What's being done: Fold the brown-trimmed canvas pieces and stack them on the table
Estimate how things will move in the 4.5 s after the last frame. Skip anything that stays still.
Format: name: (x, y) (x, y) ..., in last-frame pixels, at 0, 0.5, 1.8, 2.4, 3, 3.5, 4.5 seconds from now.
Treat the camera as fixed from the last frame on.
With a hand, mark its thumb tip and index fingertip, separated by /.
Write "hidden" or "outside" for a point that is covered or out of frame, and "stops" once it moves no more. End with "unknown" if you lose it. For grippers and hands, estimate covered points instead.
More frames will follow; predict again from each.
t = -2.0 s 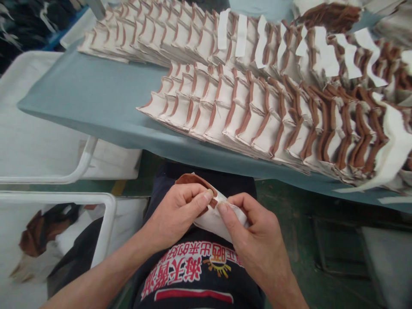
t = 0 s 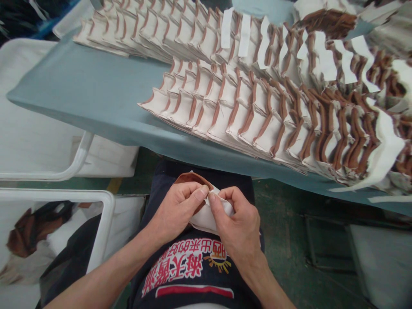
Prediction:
brown-trimmed canvas pouch: (205, 209) (203, 211) (205, 205) (204, 206) (210, 222) (208, 223) (219, 243)
white fabric strip: (214, 195) (210, 198) (210, 208) (211, 221) (196, 245) (197, 246) (200, 257)
left hand: (210, 189)/(204, 208) (205, 206)/(206, 204) (205, 207)/(210, 207) (206, 203)/(203, 207) (197, 206)/(193, 215) (198, 208)/(196, 216) (207, 219)/(201, 222)
right hand: (212, 193)/(217, 205) (209, 195)/(215, 206) (209, 201)/(217, 214) (211, 201)/(214, 214) (207, 199)/(207, 207) (201, 198)/(213, 212) (208, 207)/(215, 221)

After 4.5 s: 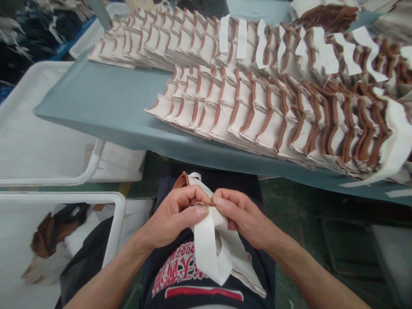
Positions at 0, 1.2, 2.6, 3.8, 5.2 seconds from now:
brown-trimmed canvas pouch: (224, 233) (230, 235) (218, 216) stops
white fabric strip: (206, 246) (214, 242) (239, 248) (248, 239) (244, 245)
left hand: (211, 210)/(206, 216) (221, 206)/(210, 216) (217, 211)/(219, 223) (218, 214)/(226, 217) (207, 213)/(209, 223)
right hand: (212, 199)/(220, 215) (223, 200)/(223, 212) (227, 214)/(239, 222) (224, 219)/(231, 220) (216, 215)/(225, 218)

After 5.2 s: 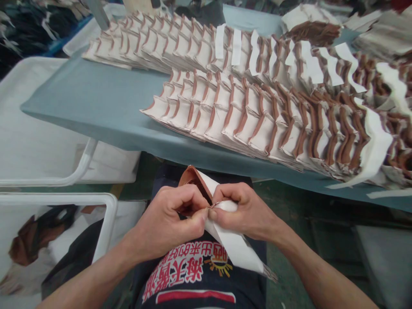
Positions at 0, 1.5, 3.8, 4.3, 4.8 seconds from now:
white fabric strip: (235, 243) (232, 252) hidden hidden hidden
brown-trimmed canvas pouch: (161, 100) (161, 100) (161, 100) (154, 101) (104, 109)
left hand: (200, 213)/(202, 222) (209, 214)/(197, 230) (78, 97)/(76, 97) (160, 86)/(160, 96) (70, 93)/(88, 100)
right hand: (208, 214)/(218, 217) (208, 207)/(229, 223) unknown

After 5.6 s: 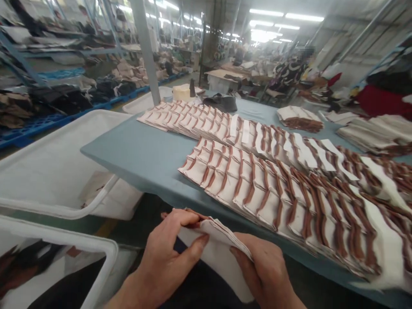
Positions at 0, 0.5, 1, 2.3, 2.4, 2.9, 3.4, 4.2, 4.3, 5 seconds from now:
brown-trimmed canvas pouch: (216, 249) (217, 265) (218, 278) (223, 284) (222, 285) (222, 279) (228, 273) (226, 269) (222, 270) (211, 279)
left hand: (199, 232)/(200, 225) (215, 257)/(213, 276) (212, 265)/(215, 277) (220, 271)/(219, 284) (218, 272)/(220, 286) (222, 271)/(222, 282) (225, 266)/(229, 278) (228, 253)/(220, 272) (224, 252)/(216, 271) (211, 250)/(206, 269)
right hand: (233, 246)/(226, 244) (227, 274)/(229, 276) (219, 267)/(225, 276) (217, 274)/(228, 275) (219, 274)/(227, 280) (220, 268)/(225, 274) (229, 265)/(231, 273) (231, 252)/(227, 257) (228, 252)/(225, 260) (220, 248)/(218, 257)

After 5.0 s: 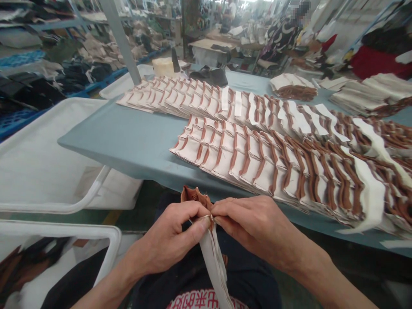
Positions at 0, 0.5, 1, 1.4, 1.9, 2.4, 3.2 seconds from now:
brown-trimmed canvas pouch: (210, 243) (211, 253) (222, 258) (222, 261) (231, 253) (237, 254) (215, 222)
left hand: (208, 217)/(204, 235) (207, 234)/(201, 245) (210, 224)/(201, 231) (219, 230)/(202, 240) (235, 217)/(218, 230) (240, 217)/(221, 232) (221, 213)/(223, 223)
right hand: (217, 214)/(216, 223) (220, 221)/(223, 232) (218, 213)/(231, 226) (210, 241)/(229, 237) (225, 227)/(239, 227) (232, 223)/(239, 228) (226, 221)/(230, 226)

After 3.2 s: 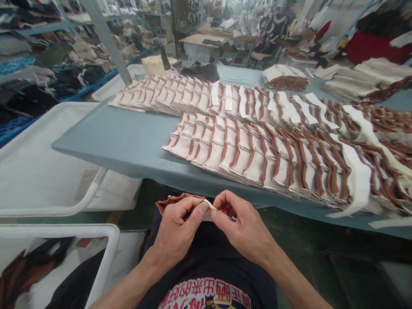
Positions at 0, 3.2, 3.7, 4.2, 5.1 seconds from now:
brown-trimmed canvas pouch: (203, 212) hidden (195, 225) (206, 231) (200, 230)
white fabric strip: (215, 94) (189, 126) (212, 217) (212, 196) (215, 232)
right hand: (213, 210)/(217, 215) (183, 119)/(190, 130) (215, 216)/(207, 207) (220, 205)/(218, 199) (212, 220)/(214, 235)

